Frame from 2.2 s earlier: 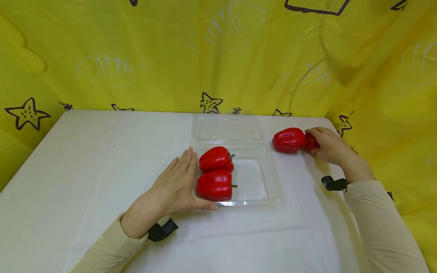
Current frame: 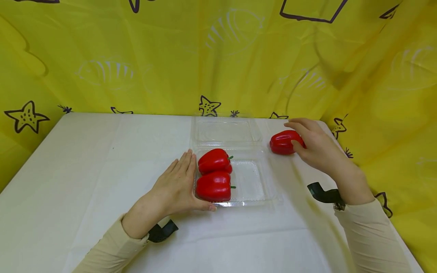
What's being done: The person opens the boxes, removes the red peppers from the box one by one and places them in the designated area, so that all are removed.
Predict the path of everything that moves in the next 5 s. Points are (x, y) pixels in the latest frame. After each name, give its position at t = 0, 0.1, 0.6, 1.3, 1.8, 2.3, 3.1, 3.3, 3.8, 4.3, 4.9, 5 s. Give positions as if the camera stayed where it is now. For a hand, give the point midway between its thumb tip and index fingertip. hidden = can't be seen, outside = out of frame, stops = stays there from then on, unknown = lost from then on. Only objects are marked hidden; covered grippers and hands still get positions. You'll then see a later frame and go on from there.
red bell pepper: (214, 187) (214, 187) (214, 187) (214, 187) (214, 187) (214, 187) (214, 187) (214, 187) (214, 187) (218, 187) (224, 188) (225, 188)
right hand: (293, 135) (290, 135) (279, 139) (259, 146) (256, 150) (246, 156) (228, 172) (220, 179) (214, 189) (217, 188) (223, 187) (223, 188)

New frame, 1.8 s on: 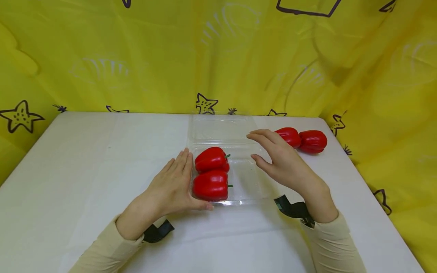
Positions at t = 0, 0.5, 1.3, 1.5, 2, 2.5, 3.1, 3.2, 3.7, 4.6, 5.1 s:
red bell pepper: (210, 185) (210, 185) (210, 185) (210, 185) (210, 186) (215, 186) (221, 187) (221, 187) (224, 185) (245, 179) (237, 184)
red bell pepper: (212, 160) (212, 160) (212, 160) (212, 160) (212, 160) (212, 160) (212, 160) (212, 160) (212, 160) (223, 163) (215, 164)
right hand: (253, 148) (243, 154) (224, 171) (217, 178) (210, 188) (214, 187) (219, 187) (220, 187) (222, 187) (241, 179) (234, 184)

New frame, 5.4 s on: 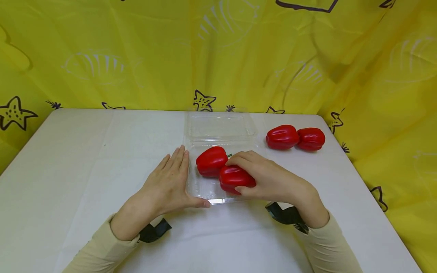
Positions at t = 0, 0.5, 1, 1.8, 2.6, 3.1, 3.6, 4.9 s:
red bell pepper: (238, 179) (247, 171) (256, 161) (282, 150) (288, 150) (289, 153) (290, 155) (290, 162)
right hand: (235, 179) (245, 172) (256, 160) (280, 149) (287, 151) (287, 154) (286, 156) (286, 163)

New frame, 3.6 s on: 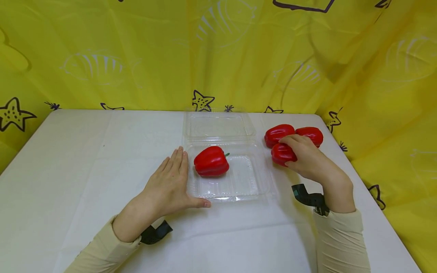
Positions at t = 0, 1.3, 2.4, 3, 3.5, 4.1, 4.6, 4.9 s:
right hand: (285, 155) (285, 162) (286, 160) (284, 158) (276, 151) (253, 150) (234, 153) (230, 155)

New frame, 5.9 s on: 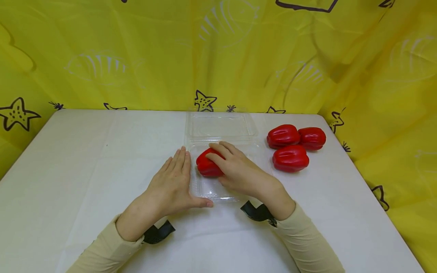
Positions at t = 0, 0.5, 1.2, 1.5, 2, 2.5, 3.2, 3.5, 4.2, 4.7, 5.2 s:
red bell pepper: (213, 162) (215, 163) (218, 164) (218, 164) (220, 166) (223, 166) (228, 163) (231, 161) (239, 157) (244, 155) (250, 156)
right hand: (215, 167) (214, 167) (215, 167) (215, 169) (216, 171) (220, 169) (223, 166) (227, 165) (236, 160) (240, 156) (248, 157)

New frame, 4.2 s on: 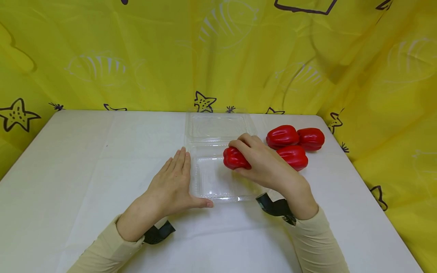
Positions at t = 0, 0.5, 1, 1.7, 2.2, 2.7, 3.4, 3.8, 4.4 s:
red bell pepper: (238, 157) (243, 155) (250, 156) (266, 150) (282, 145) (303, 143) (319, 141) (320, 141) (323, 144)
right hand: (236, 160) (240, 156) (247, 157) (264, 151) (280, 146) (300, 141) (319, 139) (322, 139) (325, 145)

